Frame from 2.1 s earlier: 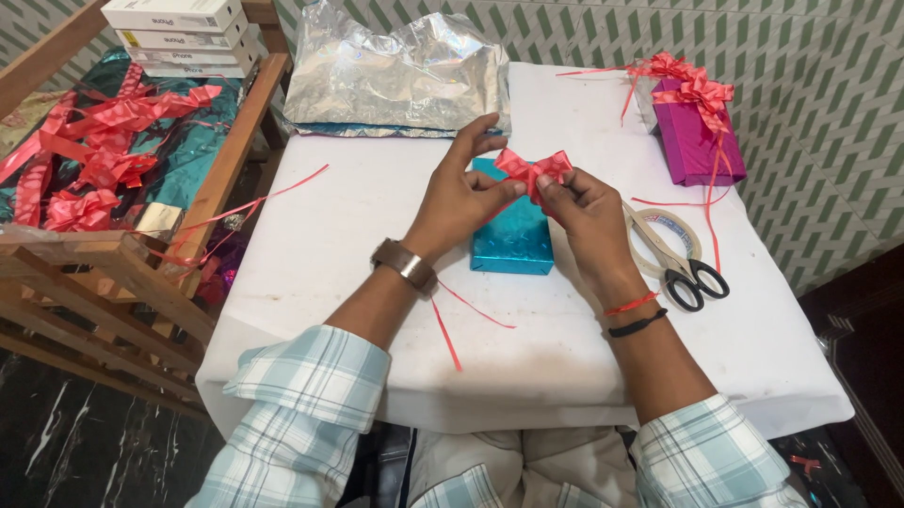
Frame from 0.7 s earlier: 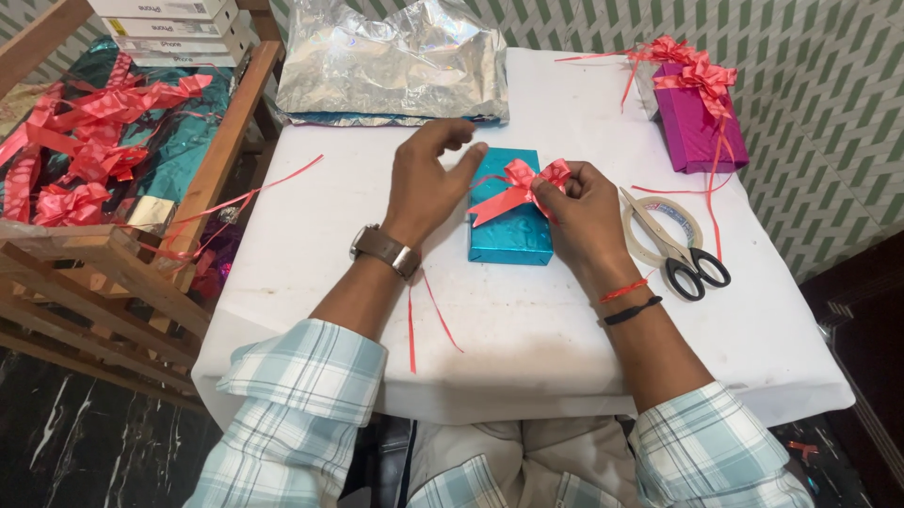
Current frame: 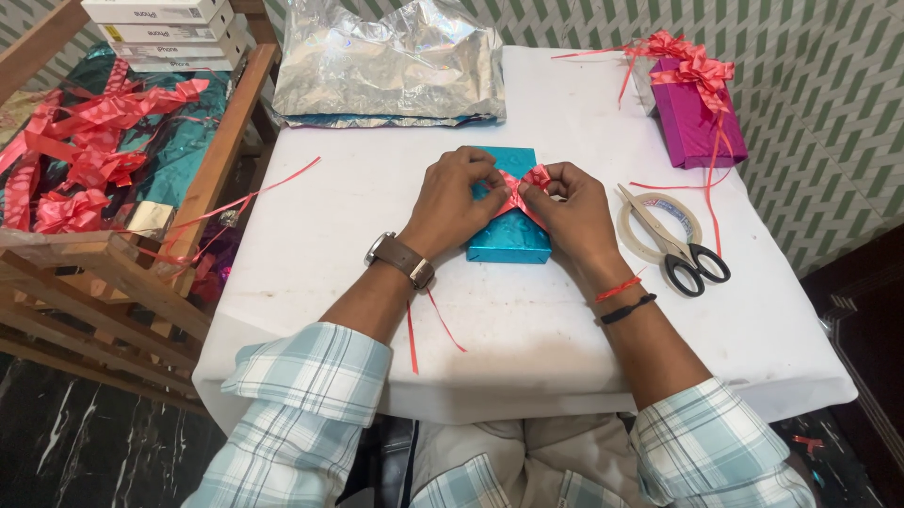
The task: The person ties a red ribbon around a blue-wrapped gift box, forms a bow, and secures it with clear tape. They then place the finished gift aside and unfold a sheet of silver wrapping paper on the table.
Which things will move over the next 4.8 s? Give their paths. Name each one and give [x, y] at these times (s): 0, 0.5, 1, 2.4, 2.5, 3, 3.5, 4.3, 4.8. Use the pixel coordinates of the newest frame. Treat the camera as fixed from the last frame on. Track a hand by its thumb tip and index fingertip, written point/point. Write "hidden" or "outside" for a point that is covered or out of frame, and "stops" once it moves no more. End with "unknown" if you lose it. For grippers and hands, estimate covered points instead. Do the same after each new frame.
black-handled scissors: [674, 247] [674, 247] [674, 247] [674, 247] [674, 247] [674, 247] [674, 247] [674, 247] [644, 214]
left hand: [503, 193]/[497, 190] [504, 194]/[514, 166] [498, 198]/[523, 142] [503, 195]/[510, 164] [503, 196]/[518, 160] [497, 196]/[525, 163] [505, 197]/[524, 167] stops
right hand: [523, 187]/[529, 182] [522, 192]/[529, 186] [524, 190]/[528, 185] [523, 194]/[530, 183] [524, 194]/[531, 183] [530, 191]/[532, 180] [603, 151]/[608, 157] [647, 223]/[655, 209] [631, 222]/[615, 203]

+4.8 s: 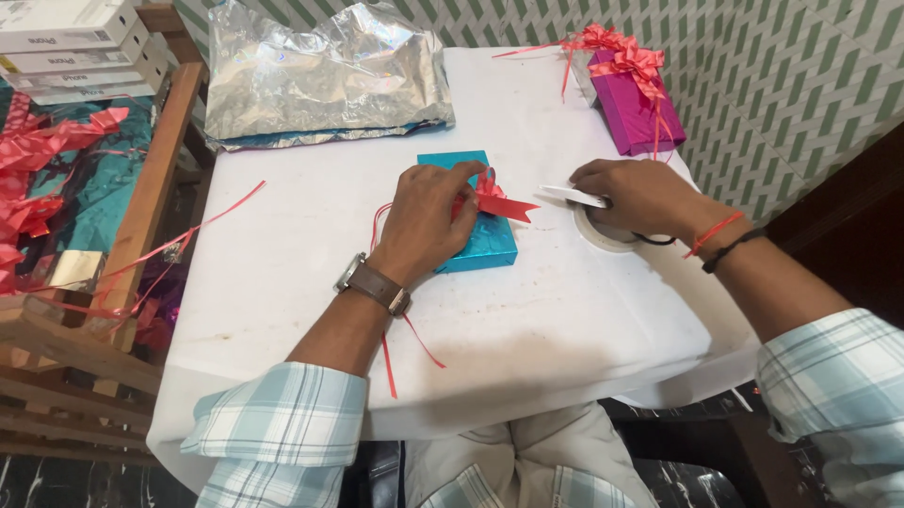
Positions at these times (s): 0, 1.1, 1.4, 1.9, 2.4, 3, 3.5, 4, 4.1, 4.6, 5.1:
black-handled scissors: [607, 206] [570, 207] [550, 213] [544, 216] [542, 230] [568, 269] [599, 223] [636, 213] [634, 214] [635, 216] [617, 204]
roll of clear tape: [613, 220] [541, 170] [532, 180] [528, 186] [528, 202] [526, 227] stops
right hand: [593, 213]/[575, 196] [533, 214]/[572, 208] [519, 222]/[551, 210] [515, 229]/[544, 216] [512, 247]/[545, 232] [533, 265]/[534, 253] [585, 217]/[567, 224] [627, 209]/[598, 215] [622, 208]/[589, 211] [620, 209]/[597, 195] [608, 218]/[600, 187]

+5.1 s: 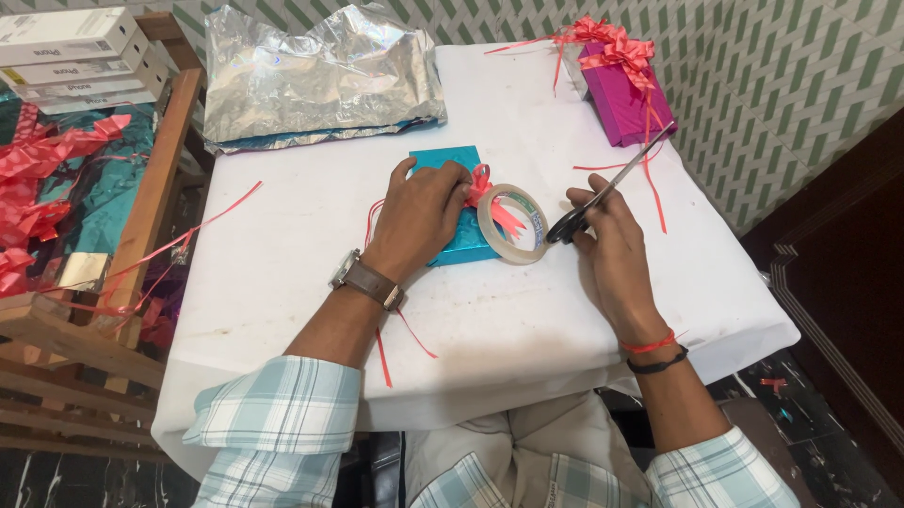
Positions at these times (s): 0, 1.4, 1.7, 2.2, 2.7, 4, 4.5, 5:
black-handled scissors: [602, 195] [512, 235] [513, 242] [537, 233] [554, 229] [616, 234] stops
roll of clear tape: [513, 224] [499, 227] [499, 228] [493, 230] [530, 212] [602, 208] stops
right hand: [595, 208]/[588, 179] [558, 203]/[481, 241] [556, 209]/[481, 246] [499, 262]/[510, 242] [531, 255]/[546, 237] [574, 203]/[570, 179] [485, 152]/[480, 153] [478, 181]/[476, 175]

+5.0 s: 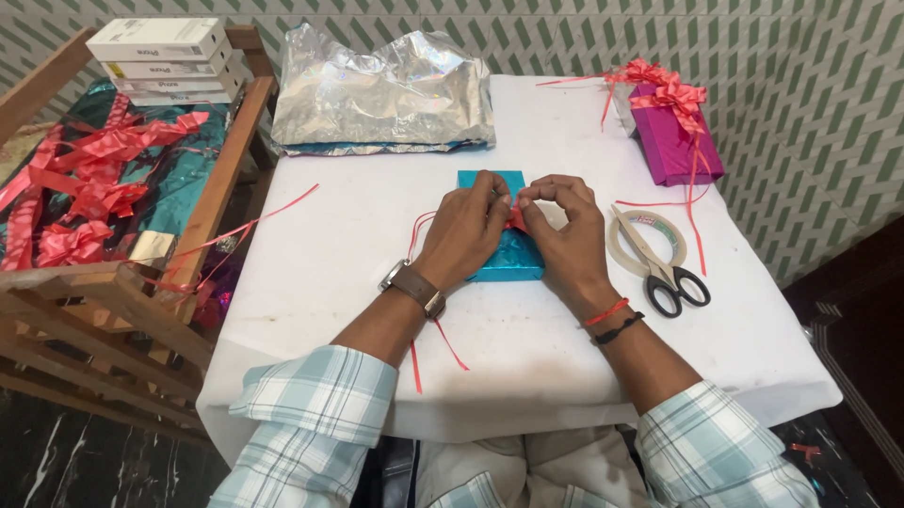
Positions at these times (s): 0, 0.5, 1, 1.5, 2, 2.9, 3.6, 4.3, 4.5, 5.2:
left hand: [507, 198]/[500, 192] [513, 199]/[504, 192] [515, 201]/[507, 195] [511, 202]/[508, 192] [512, 202]/[509, 196] [515, 206]/[507, 205] [517, 205]/[510, 200] [513, 223]/[517, 206] [512, 223]/[515, 203] [507, 210]/[493, 194]
right hand: [523, 204]/[523, 198] [521, 205]/[522, 200] [525, 201]/[524, 203] [529, 200]/[526, 200] [521, 205]/[520, 202] [531, 203]/[528, 199] [530, 209]/[526, 206] [543, 198]/[537, 194] [537, 204]/[533, 204] [536, 208]/[535, 208]

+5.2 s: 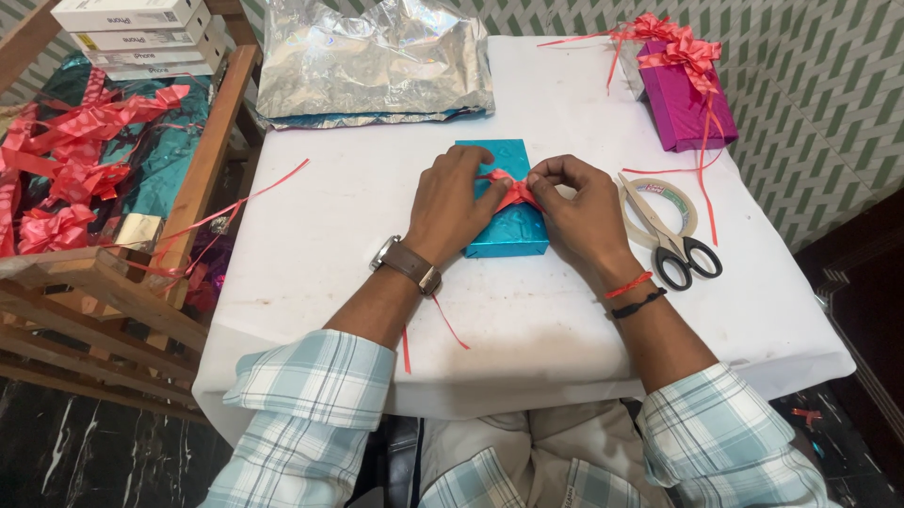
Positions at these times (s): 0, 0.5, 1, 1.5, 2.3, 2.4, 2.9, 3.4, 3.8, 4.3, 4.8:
red ribbon bow: [516, 189] [516, 187] [520, 168] [522, 164] [518, 157] [518, 158] [523, 160] stops
left hand: [504, 183]/[488, 166] [502, 191]/[497, 166] [519, 171]/[498, 136] [506, 172]/[500, 143] [507, 168]/[500, 136] [508, 167]/[501, 138] [512, 169]/[507, 141] [516, 170]/[511, 144] stops
right hand: [534, 179]/[533, 179] [534, 177]/[532, 174] [544, 165]/[542, 158] [547, 161]/[546, 156] [529, 177]/[531, 172] [531, 176]/[531, 171] [538, 172]/[534, 164] [533, 172]/[532, 165] [536, 173]/[567, 132] [535, 174]/[535, 148] [536, 171]/[529, 159]

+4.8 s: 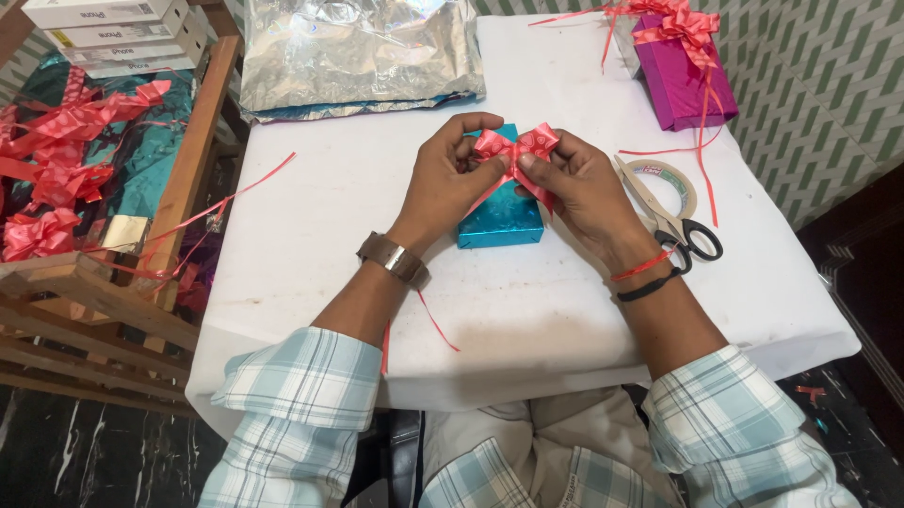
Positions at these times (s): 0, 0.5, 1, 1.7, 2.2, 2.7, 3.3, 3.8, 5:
blue-wrapped gift box: [496, 188] [496, 188] [496, 188] [474, 140] [440, 73] [523, 129] [531, 119] [539, 126] [527, 114]
red ribbon bow: [514, 150] [523, 147] [531, 143] [543, 133] [585, 124] [626, 96] [606, 95] [599, 110] [559, 107]
left hand: [507, 161]/[501, 125] [503, 161]/[502, 137] [460, 160]/[448, 163] [440, 136]/[413, 99] [414, 103]/[360, 52] [489, 150]/[477, 104] [501, 153]/[492, 116] [516, 165]/[510, 128] [508, 155]/[498, 118]
right hand: [525, 157]/[518, 145] [535, 152]/[530, 137] [541, 143]/[536, 134] [555, 134]/[547, 128] [585, 126]/[598, 127] [634, 102]/[645, 105] [607, 111]/[622, 107] [580, 125]/[601, 118] [520, 163]/[558, 102]

